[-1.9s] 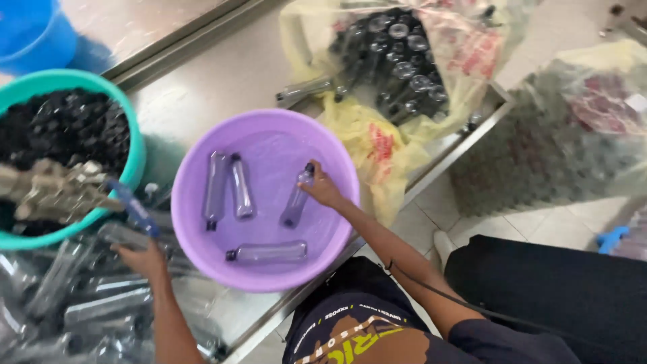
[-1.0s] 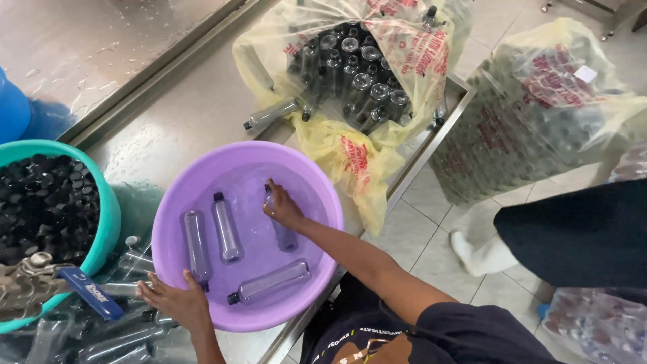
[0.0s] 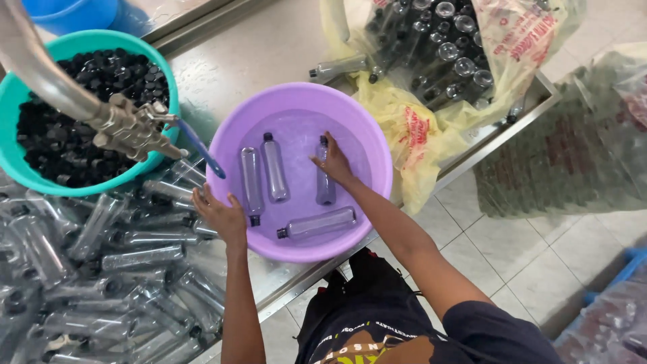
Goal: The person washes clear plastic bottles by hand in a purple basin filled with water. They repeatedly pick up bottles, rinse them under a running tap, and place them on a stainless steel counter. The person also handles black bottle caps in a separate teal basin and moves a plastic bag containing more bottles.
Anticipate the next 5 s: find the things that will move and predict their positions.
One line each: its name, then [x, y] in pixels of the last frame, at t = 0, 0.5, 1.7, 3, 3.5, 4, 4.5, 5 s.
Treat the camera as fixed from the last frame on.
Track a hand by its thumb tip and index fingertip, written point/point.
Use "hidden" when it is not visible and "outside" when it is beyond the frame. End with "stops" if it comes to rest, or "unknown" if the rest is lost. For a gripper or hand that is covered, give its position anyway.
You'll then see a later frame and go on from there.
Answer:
clear plastic bottle with black neck: [326, 172] [319, 167] [335, 176] [330, 176] [309, 172] [293, 178] [295, 159] [307, 179]
left hand: [231, 197]/[205, 185] [227, 196]/[205, 184] [229, 190]/[209, 183] [228, 191]/[207, 179] [302, 173]/[314, 177] [286, 163]/[298, 172] [305, 155]/[317, 162] [302, 174]/[321, 180]
right hand: [310, 157]/[326, 131] [305, 149]/[316, 119] [319, 145]/[310, 152] [310, 144]/[302, 163] [302, 133]/[302, 135] [299, 141]/[290, 145] [301, 161]/[300, 154] [316, 141]/[304, 147]

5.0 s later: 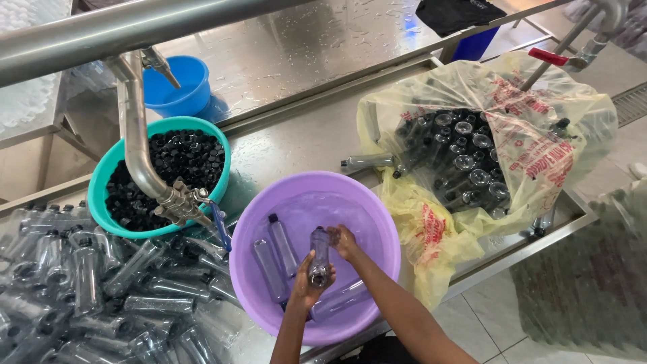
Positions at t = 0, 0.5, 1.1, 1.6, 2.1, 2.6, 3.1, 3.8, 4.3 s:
clear plastic bottle with black neck: [319, 257] [306, 239] [301, 223] [286, 228] [272, 232] [200, 269] [170, 271] [135, 273] [135, 273]
clear plastic bottle with black neck: [340, 299] [340, 299] [340, 299] [313, 311] [327, 267] [338, 233] [338, 229] [331, 232] [328, 233]
left hand: [313, 252]/[331, 260] [300, 230]/[302, 235] [291, 209]/[314, 212] [281, 211]/[310, 216] [268, 213]/[295, 219] [212, 285]/[216, 249] [220, 265]/[186, 270] [241, 268]/[214, 252] [240, 269]/[208, 254]
right hand: [337, 223]/[326, 226] [305, 206]/[295, 213] [345, 225]/[341, 231] [286, 330]/[284, 301] [309, 273]/[320, 241] [323, 238]/[329, 213] [322, 231]/[330, 211] stops

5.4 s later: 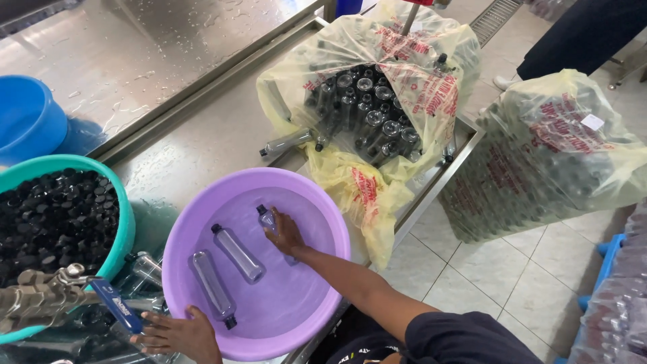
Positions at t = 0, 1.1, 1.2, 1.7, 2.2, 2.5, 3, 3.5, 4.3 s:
clear plastic bottle with black neck: [276, 233] [276, 233] [276, 233] [275, 222] [272, 235] [268, 244] [279, 242] [268, 245] [254, 248]
left hand: [186, 309]/[141, 317] [187, 308]/[147, 312] [187, 308]/[148, 312] [187, 306]/[149, 311] [189, 304]/[153, 307] [183, 304]/[149, 305] [194, 305]/[154, 303] [185, 298]/[141, 298] [212, 237]/[226, 235]
right hand: [264, 228]/[272, 206] [263, 229]/[271, 207] [263, 230]/[271, 208] [258, 214]/[259, 182] [257, 213]/[250, 223] [270, 217]/[258, 220] [269, 223]/[262, 224] [256, 221]/[251, 232] [270, 206]/[262, 206]

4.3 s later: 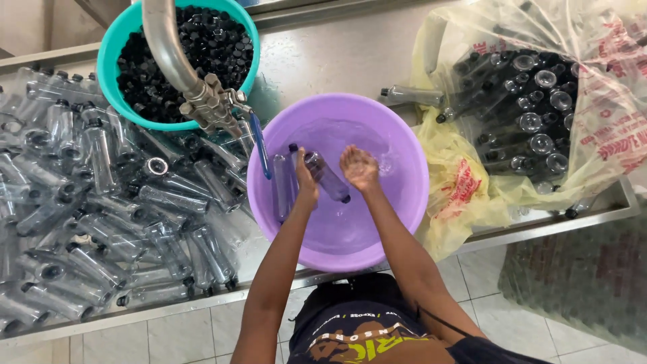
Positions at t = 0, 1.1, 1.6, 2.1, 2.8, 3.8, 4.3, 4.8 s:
clear plastic bottle with black neck: [327, 177] [326, 171] [326, 160] [324, 165] [300, 124] [39, 282] [29, 301] hidden
clear plastic bottle with black neck: [296, 167] [296, 167] [296, 167] [296, 167] [296, 167] [296, 167] [296, 167] [335, 207]
left hand: [300, 146]/[310, 151] [308, 144]/[313, 150] [298, 130]/[308, 134] [297, 136]/[313, 145] [259, 103]/[259, 95] [8, 303]/[18, 277] [20, 325]/[10, 328] [36, 305]/[44, 286]
right hand: [360, 150]/[354, 145] [318, 156]/[310, 138] [353, 168]/[347, 178] [332, 117]/[319, 120] [394, 172]/[386, 178] [399, 196]/[394, 199] [400, 196]/[398, 200] [333, 217]/[337, 197]

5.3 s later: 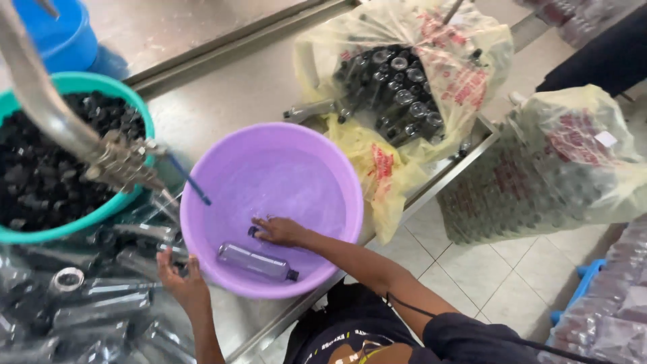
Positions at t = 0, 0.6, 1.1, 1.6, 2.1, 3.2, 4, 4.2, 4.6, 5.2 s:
clear plastic bottle with black neck: [277, 236] [292, 211] [309, 185] [305, 206] [310, 204] [266, 205] [265, 179] [268, 190] [279, 202] [255, 165]
left hand: [192, 258]/[161, 252] [225, 243]/[213, 232] [224, 241]/[210, 231] [217, 242]/[207, 231] [218, 239]/[207, 227] [231, 182]/[243, 194] [241, 167]/[236, 164] [258, 172]/[220, 167] [245, 185]/[238, 197] [223, 164]/[198, 171]
right hand: [254, 234]/[250, 218] [265, 209]/[258, 189] [293, 160]/[295, 150] [286, 176]/[282, 178] [295, 177]/[288, 181] [258, 166]/[245, 169] [276, 174]/[273, 202] [277, 197]/[271, 202] [276, 165]/[269, 166] [322, 192]/[320, 196]

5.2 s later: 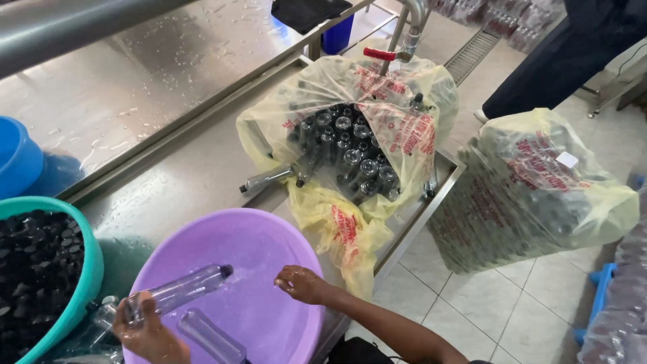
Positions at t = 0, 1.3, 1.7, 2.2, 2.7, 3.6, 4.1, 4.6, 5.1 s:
clear plastic bottle with black neck: [180, 291] outside outside hidden hidden hidden hidden hidden hidden
clear plastic bottle with black neck: [212, 339] [212, 339] [212, 339] [212, 339] [212, 339] [241, 325] [236, 300] [243, 298] [243, 299]
left hand: [145, 296]/[123, 304] outside outside outside unknown
right hand: [276, 283]/[276, 285] [273, 317]/[276, 326] [268, 345]/[270, 352] [272, 354]/[272, 358] [261, 362]/outside [266, 328]/[248, 304] [258, 323]/[257, 288] [260, 326]/[260, 291] [262, 331]/[263, 296]

